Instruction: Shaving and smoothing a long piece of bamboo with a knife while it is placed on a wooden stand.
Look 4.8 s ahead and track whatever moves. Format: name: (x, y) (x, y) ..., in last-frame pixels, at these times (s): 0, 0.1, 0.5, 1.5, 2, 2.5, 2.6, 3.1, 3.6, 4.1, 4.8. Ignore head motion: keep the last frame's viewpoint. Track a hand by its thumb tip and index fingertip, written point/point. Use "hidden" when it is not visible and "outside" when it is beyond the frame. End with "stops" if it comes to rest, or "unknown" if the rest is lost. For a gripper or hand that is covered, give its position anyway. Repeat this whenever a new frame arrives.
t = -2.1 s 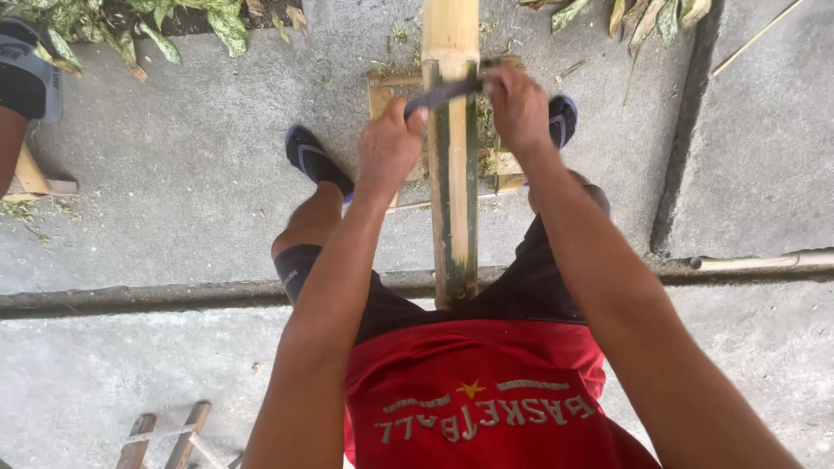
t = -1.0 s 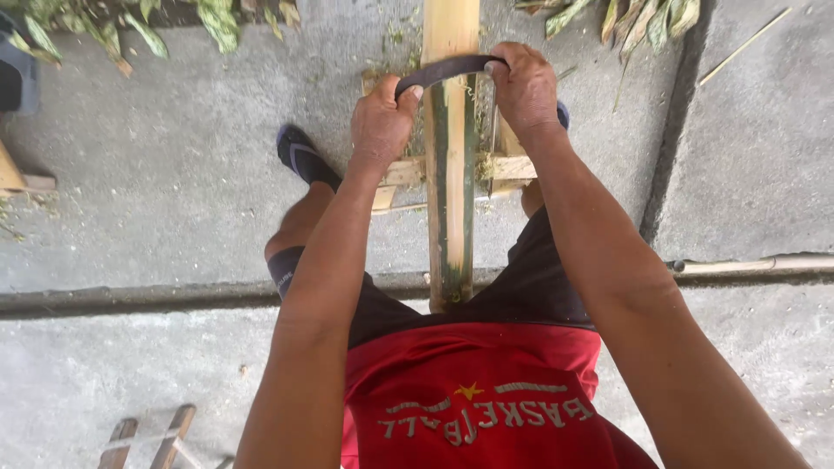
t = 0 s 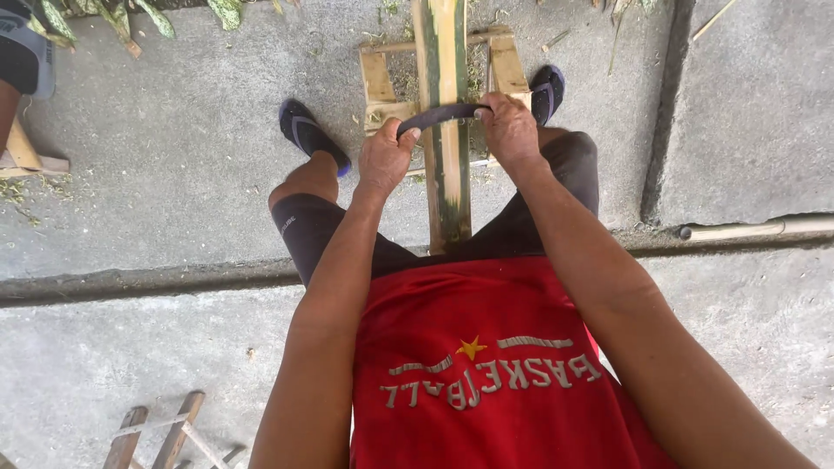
curved dark knife: (440, 113) (441, 129) (447, 196) (442, 193) (444, 194) (436, 177) (435, 146) (431, 144) (431, 156) (430, 173) (430, 168)
left hand: (416, 130)/(405, 132) (417, 145)/(406, 146) (422, 206)/(410, 207) (422, 206)/(408, 204) (421, 202)/(408, 202) (413, 188)/(405, 188) (410, 167)/(403, 173) (405, 170)/(400, 171) (406, 170)/(400, 175) (409, 189)/(401, 193) (407, 178)/(401, 178)
right hand: (479, 109)/(483, 102) (478, 126)/(483, 120) (480, 193)/(487, 194) (475, 186)/(480, 182) (475, 185)/(481, 182) (477, 173)/(483, 175) (476, 149)/(483, 153) (474, 155)/(482, 162) (469, 156)/(480, 158) (467, 178)/(474, 174) (469, 161)/(476, 162)

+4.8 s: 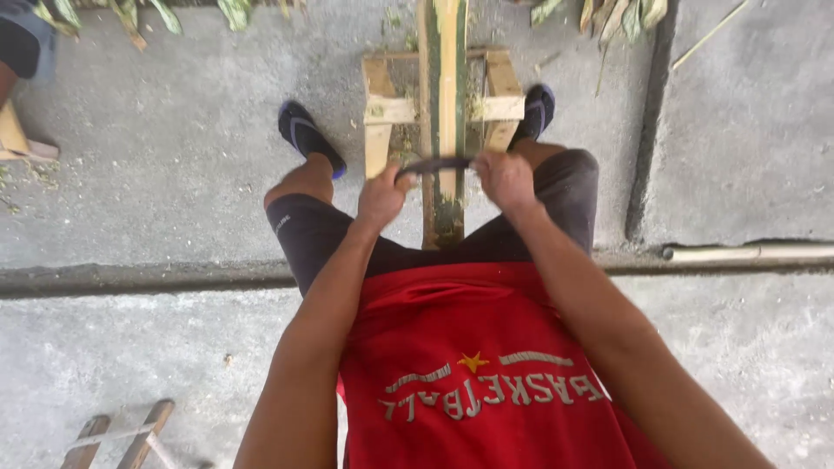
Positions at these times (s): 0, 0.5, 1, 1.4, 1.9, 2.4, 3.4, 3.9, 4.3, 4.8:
curved dark knife: (434, 164) (437, 188) (433, 130) (434, 130) (440, 151) (419, 180) (253, 141) outside outside (450, 14)
partly shaved green bamboo pole: (443, 86) (443, 86) (443, 86) (443, 86) (443, 86) (443, 86) (449, 84) (445, 65) stops
left hand: (411, 173)/(405, 173) (412, 194)/(404, 195) (409, 144)/(399, 147) (411, 143)/(400, 148) (415, 158)/(405, 158) (385, 191)/(382, 188) (262, 167)/(279, 170) (383, 37)/(376, 16) (405, 25)/(408, 10) (415, 12)/(406, 16)
right hand: (474, 159)/(479, 161) (474, 182)/(479, 183) (473, 124)/(480, 125) (478, 124)/(483, 129) (479, 139)/(480, 137) (472, 173)/(478, 173) outside (422, 120)/(481, 86) (422, 123)/(481, 92) (423, 123)/(482, 93)

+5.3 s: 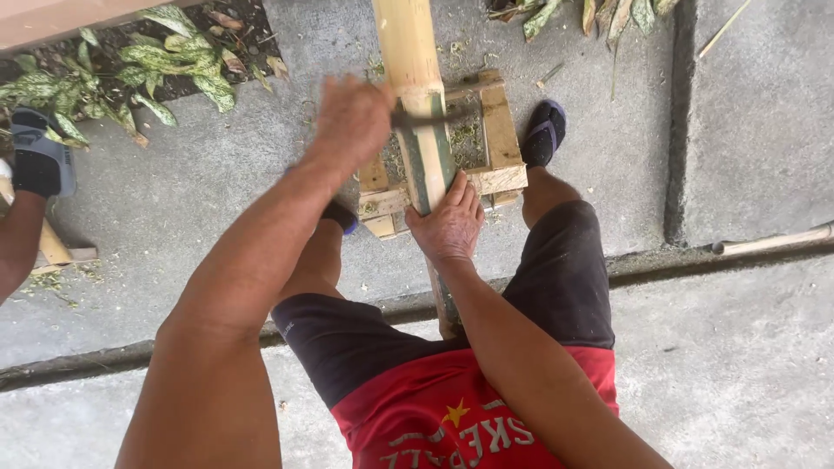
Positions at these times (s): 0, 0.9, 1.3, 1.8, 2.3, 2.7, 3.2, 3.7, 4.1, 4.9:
curved dark knife: (424, 119) (394, 83) (347, 218) (320, 247) (342, 249) (353, 234) (348, 229) (352, 239) (383, 250) (429, 177)
partly shaved green bamboo pole: (425, 151) (431, 156) (432, 160) (433, 159) (442, 173) (438, 169) (440, 166) (447, 156) (452, 161) (451, 163)
left hand: (388, 108)/(377, 115) (357, 115)/(357, 107) (368, 257)/(366, 252) (337, 276)/(347, 273) (358, 275)/(363, 275) (370, 260)/(374, 262) (367, 254)/(372, 254) (369, 265)/(376, 266) (387, 285)/(381, 273) (414, 207)/(412, 213)
right hand: (411, 213)/(469, 171) (414, 210)/(472, 171) (414, 208)/(471, 172) (435, 260)/(474, 225) (438, 289)/(447, 246) (429, 286)/(447, 243) (425, 277)/(462, 243) (432, 277)/(483, 232) (443, 266)/(476, 241) (466, 222)/(483, 206)

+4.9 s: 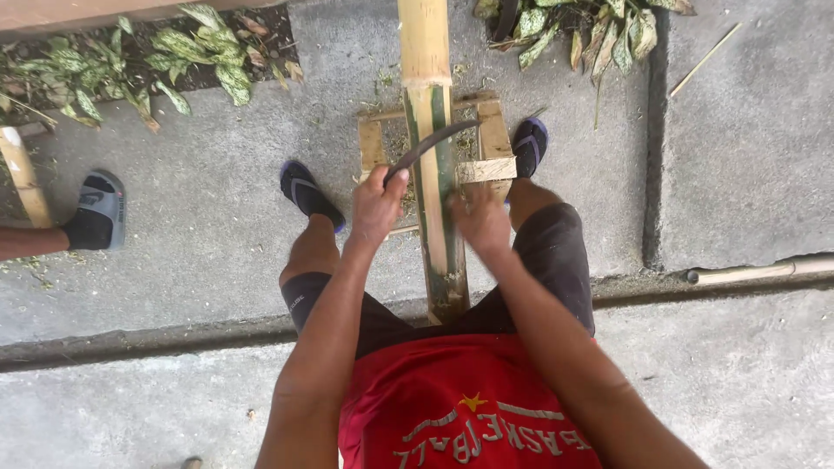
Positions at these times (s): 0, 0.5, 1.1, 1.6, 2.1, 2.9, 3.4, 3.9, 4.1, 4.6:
curved dark knife: (420, 147) (419, 99) (425, 81) (431, 79) (433, 76) (434, 103) (436, 142) (442, 191) (442, 137) (439, 82)
left hand: (405, 173)/(403, 182) (399, 123)/(396, 129) (401, 101)/(390, 106) (410, 95)/(398, 105) (411, 94)/(398, 103) (415, 122)/(403, 126) (419, 165)/(407, 168) (422, 205)/(409, 209) (421, 154)/(411, 164) (423, 102)/(409, 109)
right hand: (451, 198)/(468, 186) (468, 82)/(466, 76) (461, 72)/(466, 70) (466, 70)/(470, 69) (465, 71)/(472, 71) (469, 94)/(475, 91) (474, 134)/(477, 137) (474, 182)/(478, 171) (472, 134)/(480, 122) (471, 89)/(472, 66)

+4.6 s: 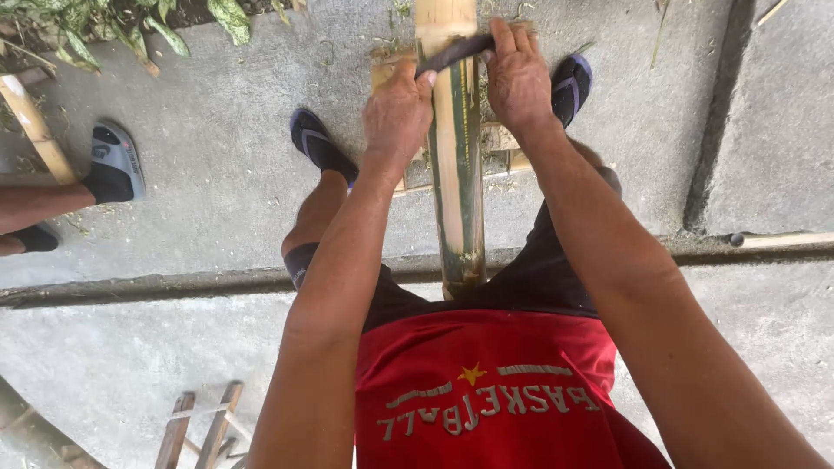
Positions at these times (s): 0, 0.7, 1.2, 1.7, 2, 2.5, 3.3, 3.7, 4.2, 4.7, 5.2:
curved dark knife: (452, 53) (452, 82) (454, 55) (455, 54) (455, 120) (452, 113) (452, 101) (450, 126) (451, 131) (453, 95) (448, 133)
left hand: (431, 83)/(416, 89) (427, 107)/(412, 109) (431, 94)/(417, 103) (429, 81)/(417, 87) (431, 144)/(421, 154) (430, 131)/(416, 135) (432, 134)/(419, 140) (428, 141)/(416, 145) (431, 159)/(420, 163) (428, 108)/(417, 117) (425, 134)/(413, 145)
right hand: (492, 58)/(495, 28) (490, 74)/(488, 68) (491, 61)/(490, 60) (491, 49)/(495, 49) (490, 117)/(494, 115) (491, 96)/(493, 91) (493, 97)/(490, 90) (484, 108)/(485, 97) (486, 118)/(487, 107) (495, 106)/(497, 101) (496, 127)/(497, 129)

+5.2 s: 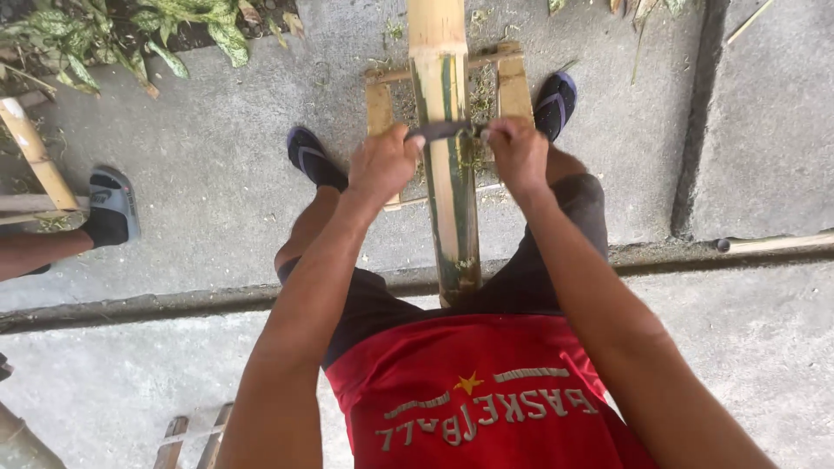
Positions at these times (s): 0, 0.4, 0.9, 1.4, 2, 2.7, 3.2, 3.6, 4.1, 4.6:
curved dark knife: (440, 130) (440, 78) (454, 134) (446, 111) (456, 179) (453, 151) (450, 176) (445, 172) (457, 222) (453, 212)
left hand: (417, 131)/(406, 143) (414, 93)/(402, 102) (424, 145)/(414, 153) (418, 126)/(408, 132) (425, 181)/(413, 184) (427, 169)/(418, 174) (425, 183)/(416, 190) (418, 184)/(408, 183) (432, 235)/(421, 235) (430, 226)/(419, 229)
right hand: (487, 124)/(488, 126) (489, 73)/(485, 74) (486, 141)/(490, 133) (482, 108)/(484, 101) (489, 181)/(491, 175) (493, 161)/(493, 160) (488, 175)/(489, 169) (480, 169)/(482, 160) (491, 217)/(494, 211) (484, 208)/(489, 203)

